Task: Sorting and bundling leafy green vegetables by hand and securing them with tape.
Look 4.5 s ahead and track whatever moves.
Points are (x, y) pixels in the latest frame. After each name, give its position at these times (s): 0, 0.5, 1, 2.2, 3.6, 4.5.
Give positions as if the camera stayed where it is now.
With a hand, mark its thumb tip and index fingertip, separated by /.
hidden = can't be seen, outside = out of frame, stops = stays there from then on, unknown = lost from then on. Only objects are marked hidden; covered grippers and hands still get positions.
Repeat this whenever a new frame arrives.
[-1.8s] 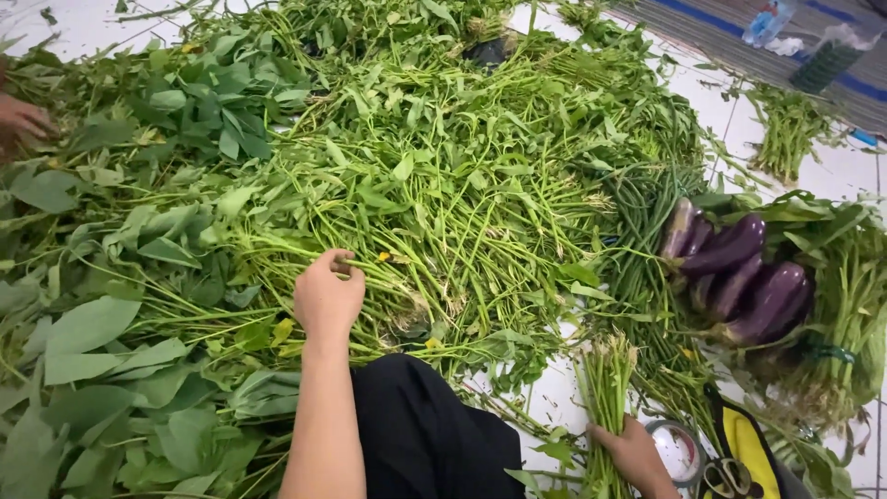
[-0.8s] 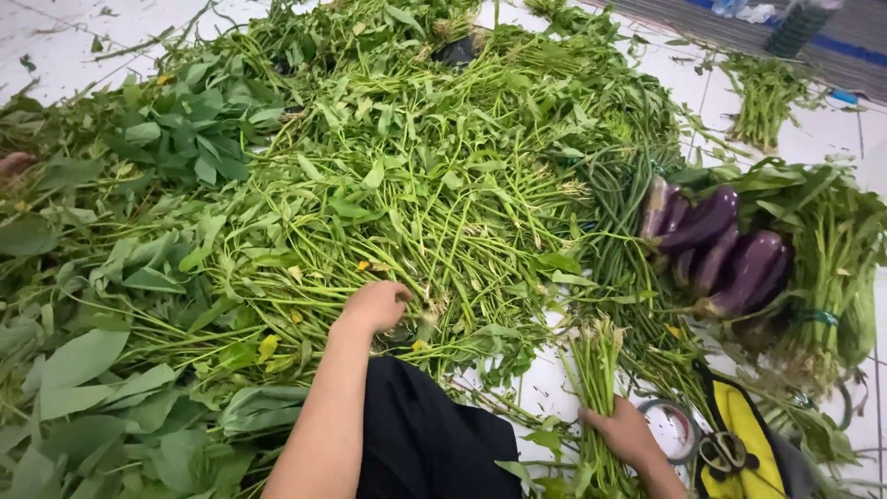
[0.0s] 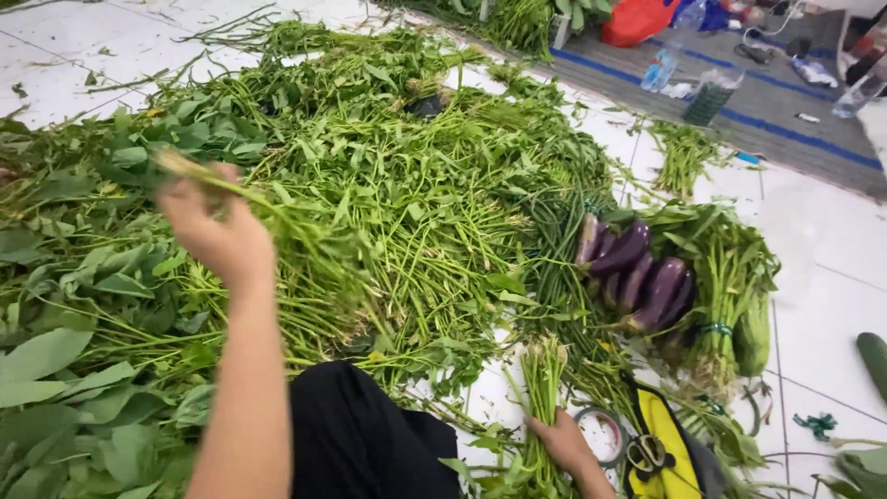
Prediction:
left hand: (224, 162)/(212, 156) (201, 107)/(197, 72) (402, 272)/(427, 256) (536, 380)/(527, 367) (543, 394)/(552, 399) (530, 368)/(530, 374)
right hand: (527, 420)/(555, 411) (533, 423)/(553, 419) (534, 420)/(566, 407) (529, 418)/(549, 393) (588, 420)/(596, 414) (588, 447)/(586, 434)

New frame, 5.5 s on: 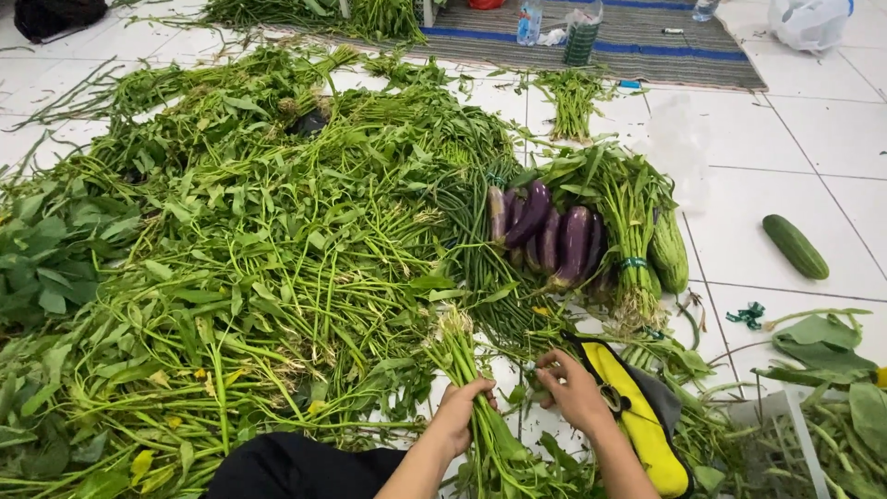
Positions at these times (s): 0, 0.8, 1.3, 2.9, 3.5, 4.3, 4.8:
bunch of water spinach: (484, 423) (489, 427) (490, 418) (522, 436) stops
roll of green tape: (554, 377) (550, 380) (541, 378) (538, 389) (549, 383) (550, 384) (539, 382)
left hand: (488, 384)/(491, 387) (494, 400)/(489, 390) (496, 384)/(494, 382) unknown
right hand: (540, 376)/(538, 369) (532, 397)/(523, 384) (522, 380)/(527, 360) (536, 392)/(525, 369) (544, 388)/(531, 372) (538, 386)/(534, 355) (531, 391)/(524, 359)

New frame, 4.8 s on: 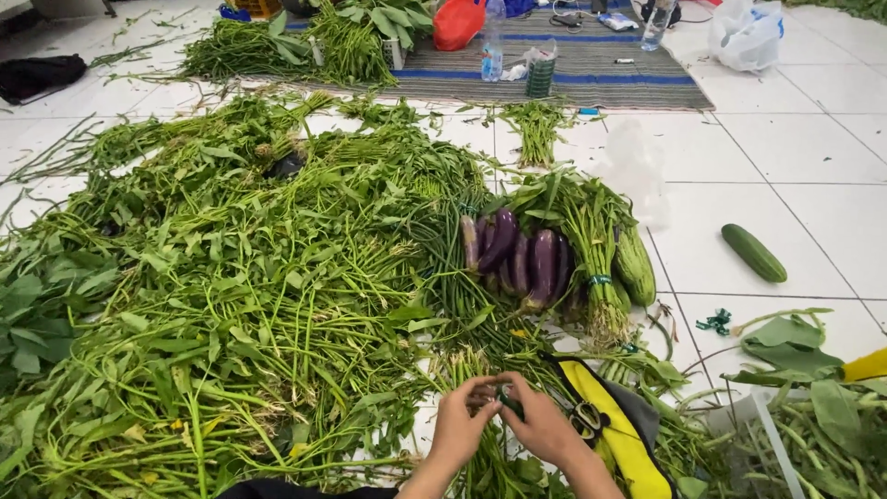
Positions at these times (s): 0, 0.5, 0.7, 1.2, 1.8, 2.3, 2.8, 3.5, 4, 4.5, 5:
bunch of water spinach: (488, 446) (488, 446) (488, 446) (488, 446) (488, 446) (488, 446) (488, 446) (488, 446) (480, 449) (475, 440) outside
roll of green tape: (507, 402) (508, 408) (511, 409) (511, 407) (508, 413) (508, 415) (500, 406) (533, 407) (540, 396) (552, 382) (529, 386)
left hand: (496, 406)/(497, 381) (487, 407)/(487, 394) (490, 413)/(491, 399) (499, 411)/(490, 396) (485, 407)/(483, 402) (491, 407)/(487, 390) (483, 394)/(479, 384) (255, 336)/(269, 334) (482, 388)/(441, 391) (429, 343)/(447, 335) (455, 408)/(462, 413)
right hand: (504, 412)/(496, 380) (501, 420)/(492, 389) (502, 419)/(494, 390) (502, 418)/(495, 390) (498, 430)/(491, 391) (501, 421)/(493, 395) (498, 421)/(494, 397) (531, 427)/(527, 407) (528, 395)/(527, 397) (533, 375)/(530, 378) (509, 385)/(507, 380)

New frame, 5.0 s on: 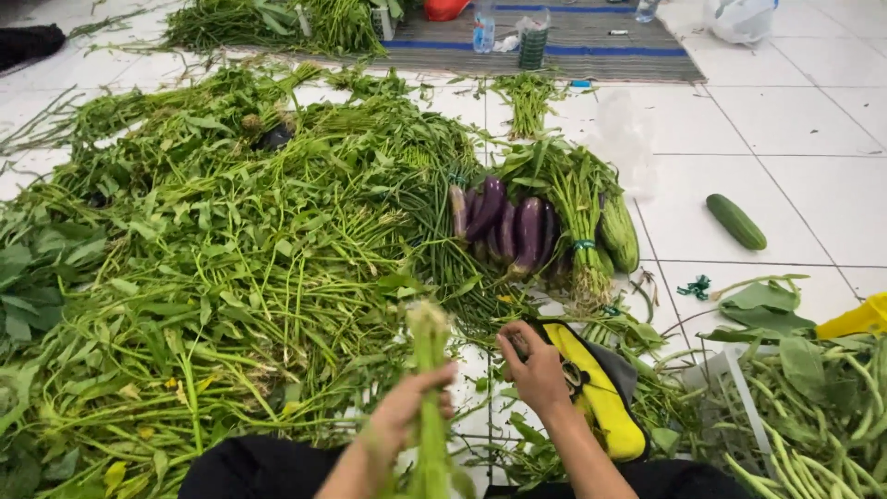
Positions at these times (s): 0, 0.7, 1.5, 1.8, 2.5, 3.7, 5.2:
bunch of water spinach: (431, 423) (443, 392) (428, 390) (430, 393) (432, 388) (460, 413) (457, 414)
roll of green tape: (518, 345) (493, 364) (494, 366) (484, 353) (490, 390) (518, 378) (514, 375)
left hand: (447, 364)/(454, 370) (476, 363)/(439, 336) (457, 353)/(434, 338) (451, 348)/(445, 346) (446, 347)/(451, 353) (495, 396)/(497, 370) (508, 400)/(502, 383)
right hand: (499, 344)/(497, 340) (480, 370)/(478, 336) (475, 387)/(475, 337) (497, 362)/(481, 339) (489, 376)/(464, 346) (503, 376)/(487, 367) (502, 375)/(485, 364)

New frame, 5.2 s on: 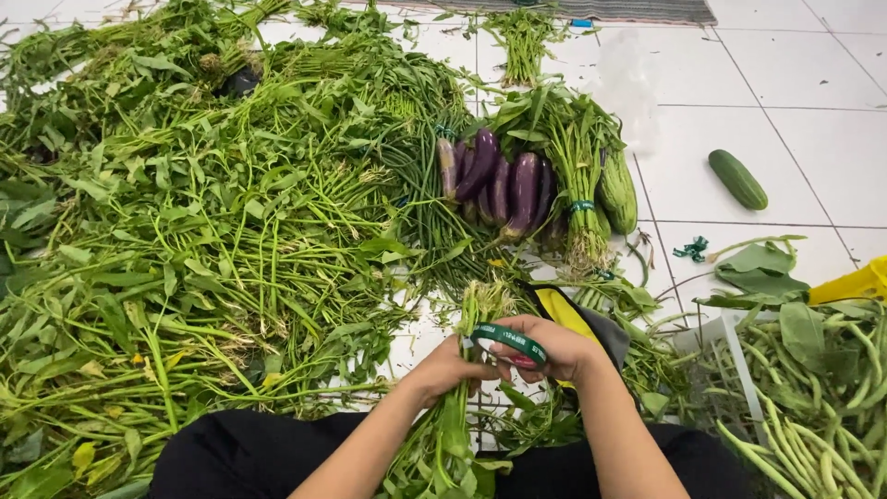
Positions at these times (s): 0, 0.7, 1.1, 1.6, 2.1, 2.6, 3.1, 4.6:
bunch of water spinach: (455, 395) (453, 391) (451, 390) (451, 387) (453, 391) (448, 388) (447, 388) (349, 208)
roll of green tape: (509, 347) (515, 339) (515, 339) (514, 340) (509, 350) (507, 359) (513, 374) (556, 339)
left hand: (503, 372)/(496, 354) (484, 347)/(481, 342) (476, 341)/(480, 351) (459, 319)/(479, 347) (481, 366)/(485, 350) (481, 357)/(478, 345) (476, 358)/(484, 351) (392, 189)/(395, 156)
right hand: (497, 347)/(479, 336) (501, 342)/(495, 339) (499, 342)/(500, 340) (499, 342)/(498, 340) (505, 350)/(480, 335) (496, 351)/(476, 341) (497, 363)/(473, 354) (546, 322)/(521, 314)

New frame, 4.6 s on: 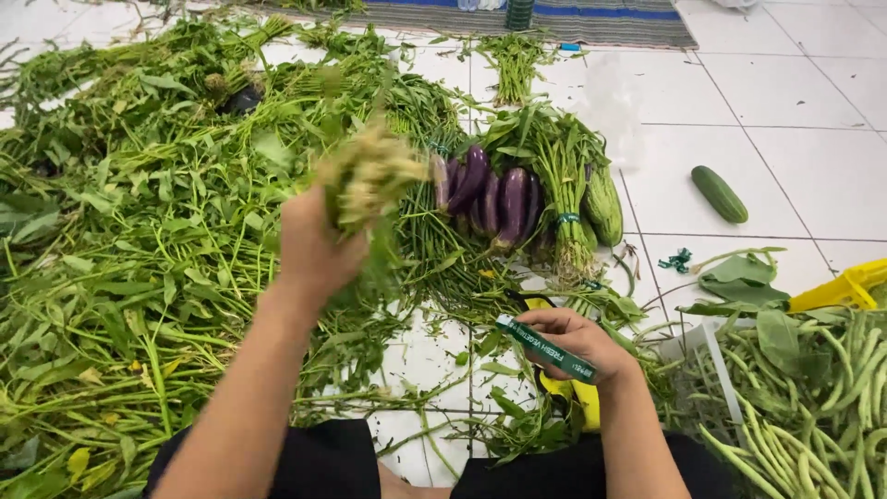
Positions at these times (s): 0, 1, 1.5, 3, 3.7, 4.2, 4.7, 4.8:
bunch of water spinach: (346, 222) (386, 383) (384, 383) (387, 394) stops
roll of green tape: (547, 349) (472, 368) (472, 374) (473, 374) (470, 383) (469, 378) stops
left hand: (388, 203)/(390, 173) (435, 351)/(450, 325) (437, 333)/(445, 318) (438, 360)/(459, 356) (453, 340)/(459, 359) (439, 335)/(437, 374) (441, 326)/(443, 368) (439, 324)/(442, 369)
right hand: (537, 333)/(513, 325) (462, 353)/(449, 344) (458, 364)/(445, 347) stops

